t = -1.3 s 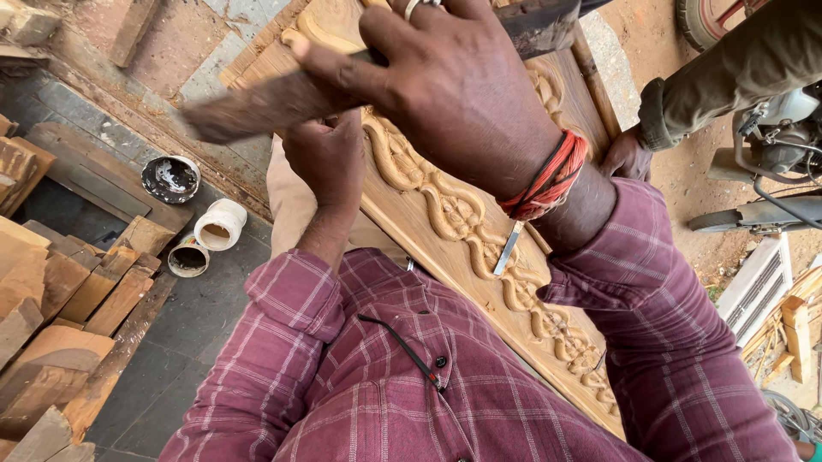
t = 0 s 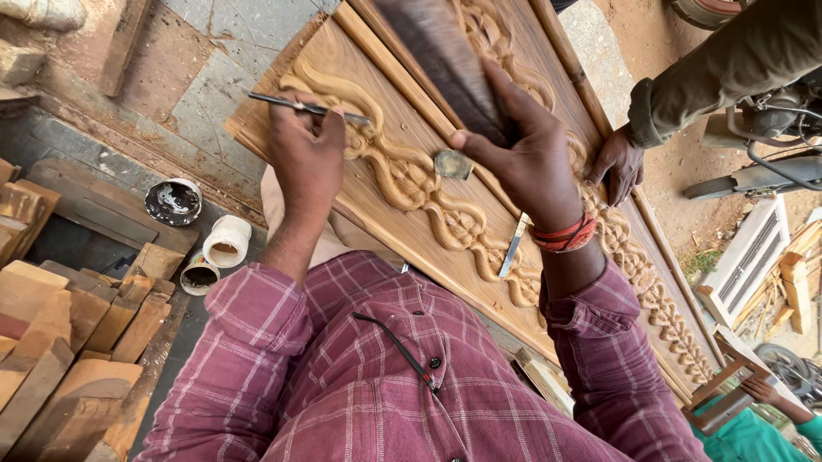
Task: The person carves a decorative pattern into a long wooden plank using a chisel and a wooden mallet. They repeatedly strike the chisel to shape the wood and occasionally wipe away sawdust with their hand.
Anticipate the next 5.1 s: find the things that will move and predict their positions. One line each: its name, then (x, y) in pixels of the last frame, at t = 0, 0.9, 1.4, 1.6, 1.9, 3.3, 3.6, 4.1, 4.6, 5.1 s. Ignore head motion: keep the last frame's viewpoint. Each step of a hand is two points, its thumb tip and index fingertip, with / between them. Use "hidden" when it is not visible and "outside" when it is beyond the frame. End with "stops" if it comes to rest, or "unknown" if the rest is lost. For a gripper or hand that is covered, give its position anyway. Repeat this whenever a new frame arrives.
dark flat wooden mallet: (443, 71) (391, 44) (422, 55) (426, 42) (440, 34) (489, 251) (491, 264) (425, 294) (425, 241) (442, 266)
thin metal chisel: (308, 108) (345, 99) (360, 109) (358, 92) (360, 83) (450, 197) (471, 200) (505, 205) (523, 212) (530, 220)
left hand: (333, 113)/(315, 101) (365, 117)/(344, 95) (369, 119)/(353, 94) (368, 114)/(354, 94) (365, 106)/(346, 62) (442, 210)/(451, 209) (467, 210)/(470, 206) (501, 219)/(502, 210) (519, 227)/(522, 218) (526, 230)/(530, 224)
right hand: (452, 138)/(486, 53) (392, 87)/outside (417, 90)/(403, 11) (432, 80)/(423, 14) (430, 73)/(434, 22) (479, 262)/(470, 255) (467, 276)/(482, 283) (419, 264)/(466, 288) (402, 239)/(442, 247) (440, 231)/(425, 233)

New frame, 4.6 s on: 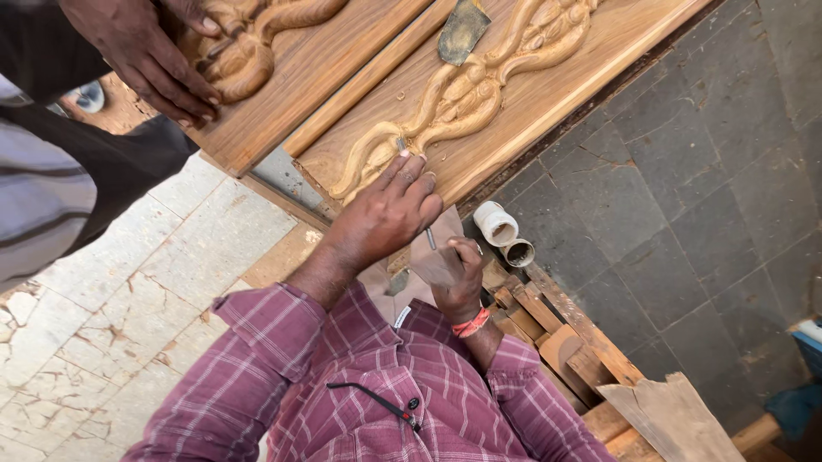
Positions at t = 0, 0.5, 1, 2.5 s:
dark flat wooden mallet: (437, 253) (468, 247) (477, 243) (481, 223)
thin metal chisel: (416, 193) (431, 181) (445, 167) (448, 160)
left hand: (431, 202)/(424, 193) (441, 189)/(434, 185) (460, 173)/(452, 170) (441, 155)/(454, 160)
right hand: (427, 269)/(446, 244) (423, 250)/(429, 251) (423, 252)/(418, 253) (436, 248)/(454, 229)

